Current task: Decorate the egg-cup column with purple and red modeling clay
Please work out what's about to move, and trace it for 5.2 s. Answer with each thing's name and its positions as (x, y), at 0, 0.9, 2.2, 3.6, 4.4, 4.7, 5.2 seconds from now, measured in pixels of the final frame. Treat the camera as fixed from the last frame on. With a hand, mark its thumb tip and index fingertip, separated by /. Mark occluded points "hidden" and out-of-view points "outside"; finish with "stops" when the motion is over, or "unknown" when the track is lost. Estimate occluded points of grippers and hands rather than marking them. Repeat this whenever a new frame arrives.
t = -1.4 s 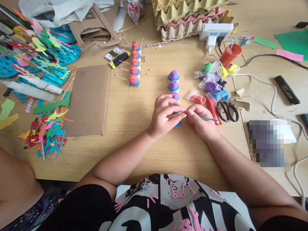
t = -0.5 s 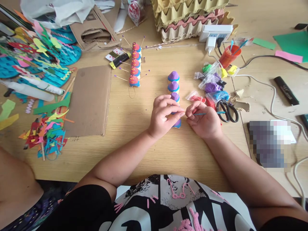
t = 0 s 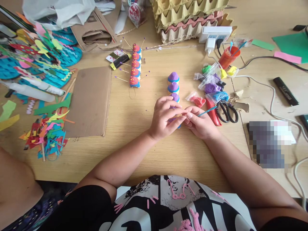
small piece of red clay: (186, 115) hidden hidden hidden (181, 108) stops
left hand: (185, 117)/(186, 113) (178, 111)/(182, 109) (180, 112)/(183, 111) (176, 107)/(179, 105) (179, 107)/(179, 109) stops
right hand: (187, 113)/(186, 116) (190, 110)/(193, 118) (189, 107)/(188, 116) (188, 99)/(185, 110) (186, 103)/(179, 113) (182, 105)/(181, 111) (183, 106)/(183, 113)

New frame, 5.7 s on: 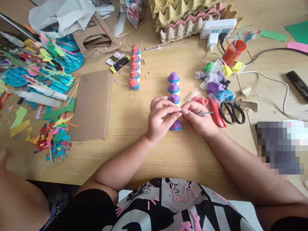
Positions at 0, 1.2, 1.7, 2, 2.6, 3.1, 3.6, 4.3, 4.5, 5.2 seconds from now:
left hand: (181, 112)/(180, 110) (179, 111)/(181, 110) (177, 111)/(180, 110) (177, 111)/(180, 110) (178, 111)/(180, 110) (178, 110)/(179, 111) (180, 113)/(179, 108) (177, 109)/(177, 109) (175, 109)/(178, 107) (178, 112)/(179, 108)

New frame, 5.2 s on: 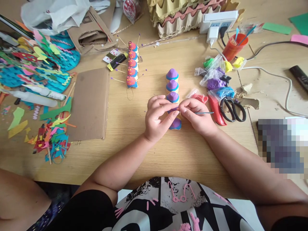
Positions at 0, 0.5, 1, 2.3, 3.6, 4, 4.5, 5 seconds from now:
thin blue sculpting tool: (204, 113) (203, 114) (206, 112) (210, 103) (204, 106) (201, 111) stops
right hand: (180, 108)/(181, 112) (180, 108)/(179, 112) (182, 105)/(182, 114) (186, 97)/(188, 107) (184, 100)/(180, 112) (182, 103)/(182, 117) (178, 107)/(178, 114) (178, 107)/(178, 114)

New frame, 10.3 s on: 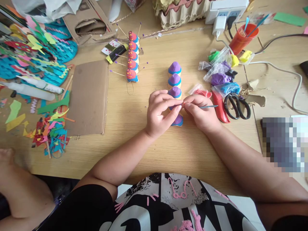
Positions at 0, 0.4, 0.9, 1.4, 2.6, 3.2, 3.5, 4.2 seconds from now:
small piece of red clay: (183, 103) (180, 103) (181, 104) (179, 102) (179, 120) (178, 119) (176, 118) (176, 118)
left hand: (179, 104)/(181, 103) (179, 103)/(179, 102) (180, 103)/(180, 105) (178, 103)/(178, 104) (176, 121)/(177, 123) (175, 121)/(177, 120) (174, 121)/(175, 117) (174, 115)/(174, 112)
right hand: (182, 103)/(183, 108) (180, 106)/(180, 109) (179, 106)/(180, 110) (180, 104)/(180, 109) (183, 96)/(183, 102) stops

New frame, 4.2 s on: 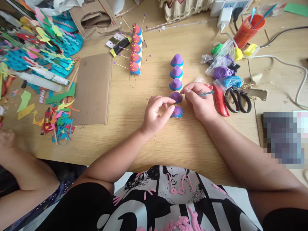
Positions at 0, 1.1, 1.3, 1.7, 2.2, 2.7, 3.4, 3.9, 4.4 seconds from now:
left hand: (174, 106)/(174, 104) (176, 87)/(176, 86) (177, 91)/(179, 88) (179, 94)/(182, 92) (179, 93)/(179, 94) (179, 92)/(180, 93) (179, 94)/(180, 94) (176, 91)/(177, 87) (176, 91)/(178, 89)
right hand: (183, 86)/(183, 94) (180, 90)/(179, 95) (179, 91)/(177, 96) (178, 93)/(177, 98) (179, 92)/(177, 99) (179, 92)/(179, 97) (180, 92)/(180, 98) (181, 91)/(183, 95) (179, 91)/(181, 95)

